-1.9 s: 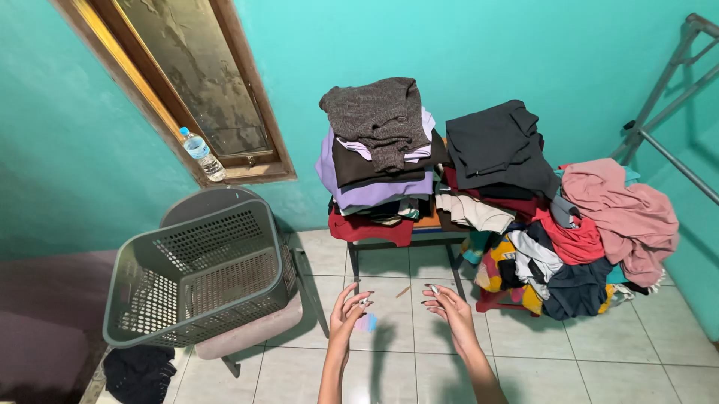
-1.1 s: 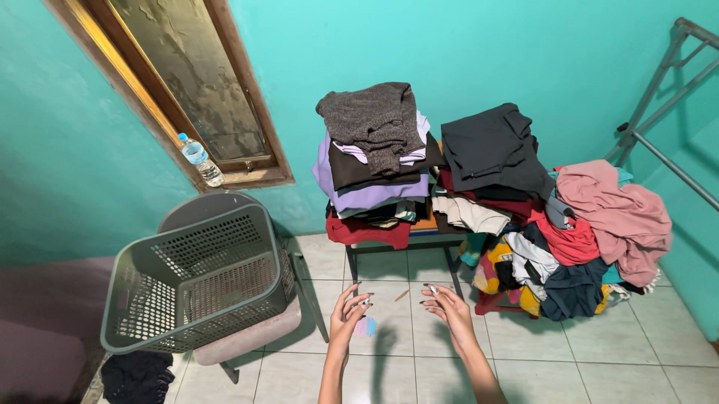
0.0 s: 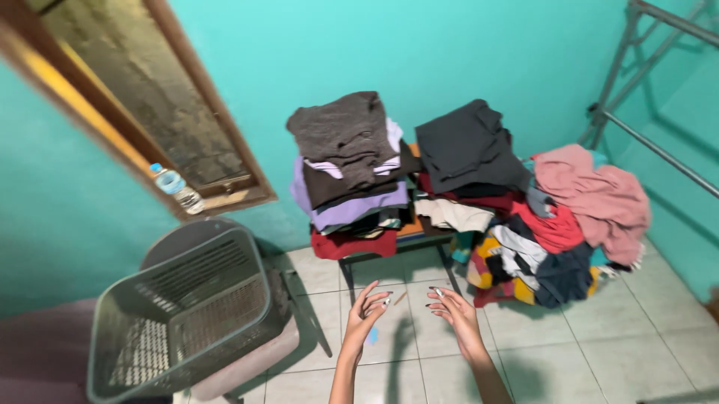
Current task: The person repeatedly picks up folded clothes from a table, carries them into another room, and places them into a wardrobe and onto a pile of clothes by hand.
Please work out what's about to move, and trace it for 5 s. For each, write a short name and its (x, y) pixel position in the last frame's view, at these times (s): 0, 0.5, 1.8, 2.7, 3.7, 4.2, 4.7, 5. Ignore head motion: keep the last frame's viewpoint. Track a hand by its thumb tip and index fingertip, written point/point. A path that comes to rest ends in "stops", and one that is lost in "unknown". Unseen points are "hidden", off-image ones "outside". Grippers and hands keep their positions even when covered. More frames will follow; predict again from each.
dark grey folded garment: (467, 147) (467, 147) (464, 152) (462, 147) (441, 220) outside outside outside
left hand: (384, 308)/(377, 283) (490, 262)/(485, 236) (478, 160)/(480, 140) (467, 152)/(463, 132) (404, 268)/(396, 257) outside outside outside
right hand: (443, 297)/(435, 290) (523, 283)/(520, 274) (491, 140)/(501, 145) (473, 143)/(478, 137) (488, 187)/(467, 172) (402, 370)/(362, 350) outside outside

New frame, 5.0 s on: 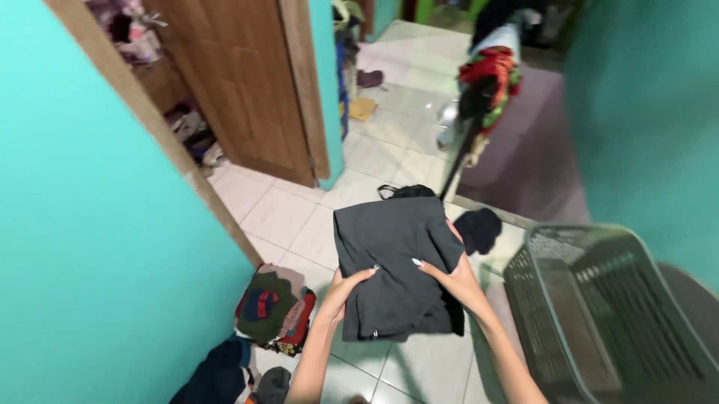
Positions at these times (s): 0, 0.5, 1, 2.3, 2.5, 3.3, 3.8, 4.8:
dark grey folded garment: (398, 267) (316, 154) (261, 89) outside outside outside outside outside
left hand: (367, 270)/(366, 259) (296, 146)/(268, 133) (253, 95)/(238, 78) outside outside outside outside outside
right hand: (421, 266)/(447, 222) (331, 150)/(342, 117) (268, 80)/(264, 72) outside outside outside outside outside

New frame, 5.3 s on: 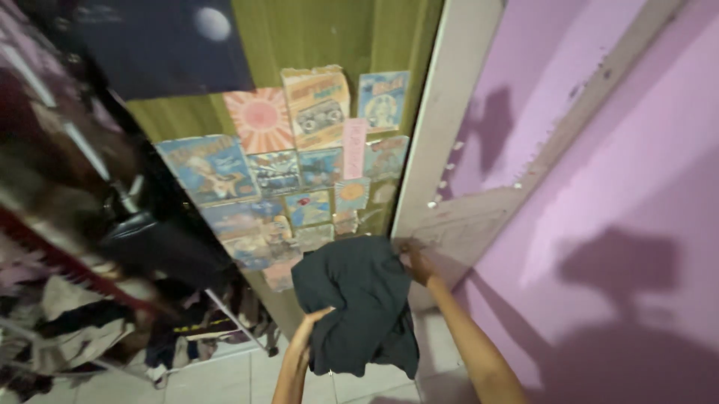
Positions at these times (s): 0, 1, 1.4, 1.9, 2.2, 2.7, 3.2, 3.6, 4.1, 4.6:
dark grey folded garment: (357, 305) (454, 292) (459, 285) (449, 297) (442, 306) (433, 302) (409, 309) (485, 287) (483, 257) (421, 230)
black polka-dot garment: hidden hidden hidden hidden hidden hidden (403, 253) (389, 289) (409, 305) (413, 290)
wardrobe door with mirror: (506, 140) (704, 209) (678, 213) stops
left hand: (330, 309)/(337, 309) (434, 287)/(438, 285) (443, 287)/(439, 277) (428, 296)/(422, 281) (419, 302)/(421, 299) (402, 295)/(411, 293) (386, 292)/(396, 289) (385, 289)/(392, 287) (403, 303)/(405, 302) (406, 297)/(405, 299)
right hand: (401, 262)/(402, 237) (567, 341)/(573, 344) (548, 284)/(550, 267) (480, 277)/(494, 232) (466, 283)/(481, 249) (449, 301)/(464, 263) (451, 299)/(451, 282) (522, 275)/(517, 262) (493, 245)/(501, 236) (423, 205)/(424, 202)

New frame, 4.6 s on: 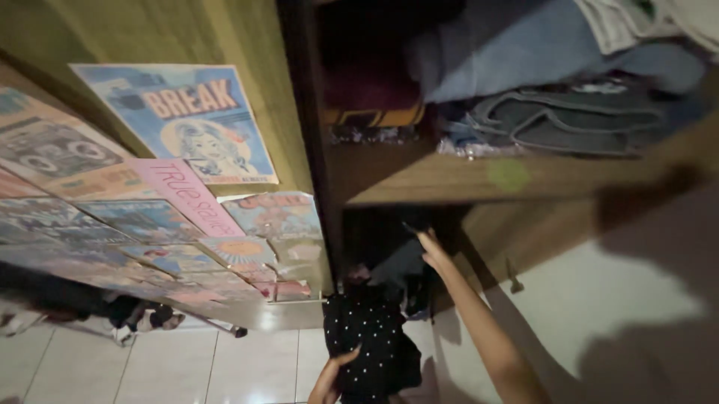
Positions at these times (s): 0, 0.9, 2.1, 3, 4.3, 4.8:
black polka-dot garment: (368, 340) (304, 383) outside (414, 335) hidden hidden
plain black folded garment: hidden hidden outside (340, 398) (530, 288) hidden
left hand: (353, 352)/(358, 347) outside/(306, 384) outside (319, 400)/(300, 365) (498, 337)/(441, 214) unknown
right hand: (409, 226)/(415, 218) (337, 391)/(363, 353) outside (414, 337)/(412, 324) (570, 301)/(573, 252) unknown

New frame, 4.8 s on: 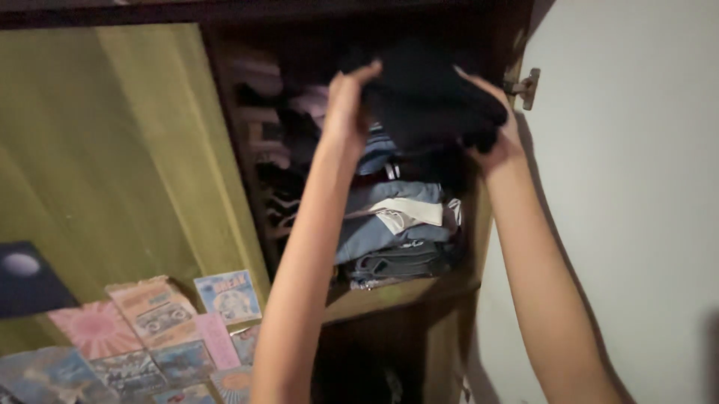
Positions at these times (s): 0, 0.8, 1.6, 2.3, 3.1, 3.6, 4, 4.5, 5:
plain black folded garment: (425, 99) (380, 61) hidden hidden hidden hidden hidden hidden hidden
wardrobe door with mirror: (635, 191) (635, 191) (635, 191) (635, 191) (635, 191) outside (535, 389) outside hidden
left hand: (376, 73)/(379, 68) (348, 53)/(326, 30) outside/(243, 374) outside outside outside outside outside outside
right hand: (474, 85)/(459, 81) outside (303, 334)/(291, 312) outside outside outside outside outside outside

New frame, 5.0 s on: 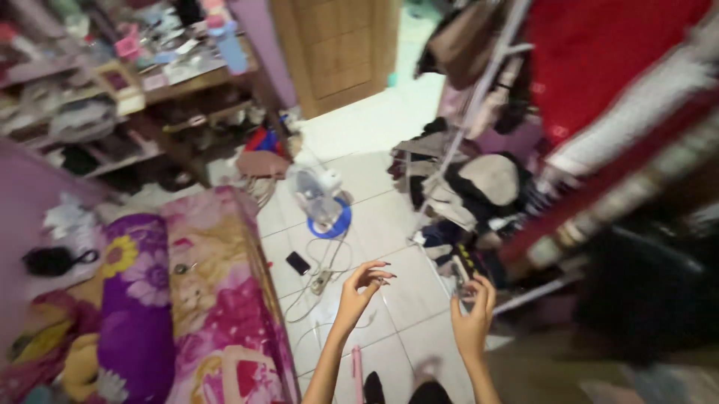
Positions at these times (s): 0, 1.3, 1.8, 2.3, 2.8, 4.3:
left hand: (381, 281)/(385, 264) outside outside outside outside outside
right hand: (455, 295)/(468, 283) (354, 1)/outside outside outside outside outside

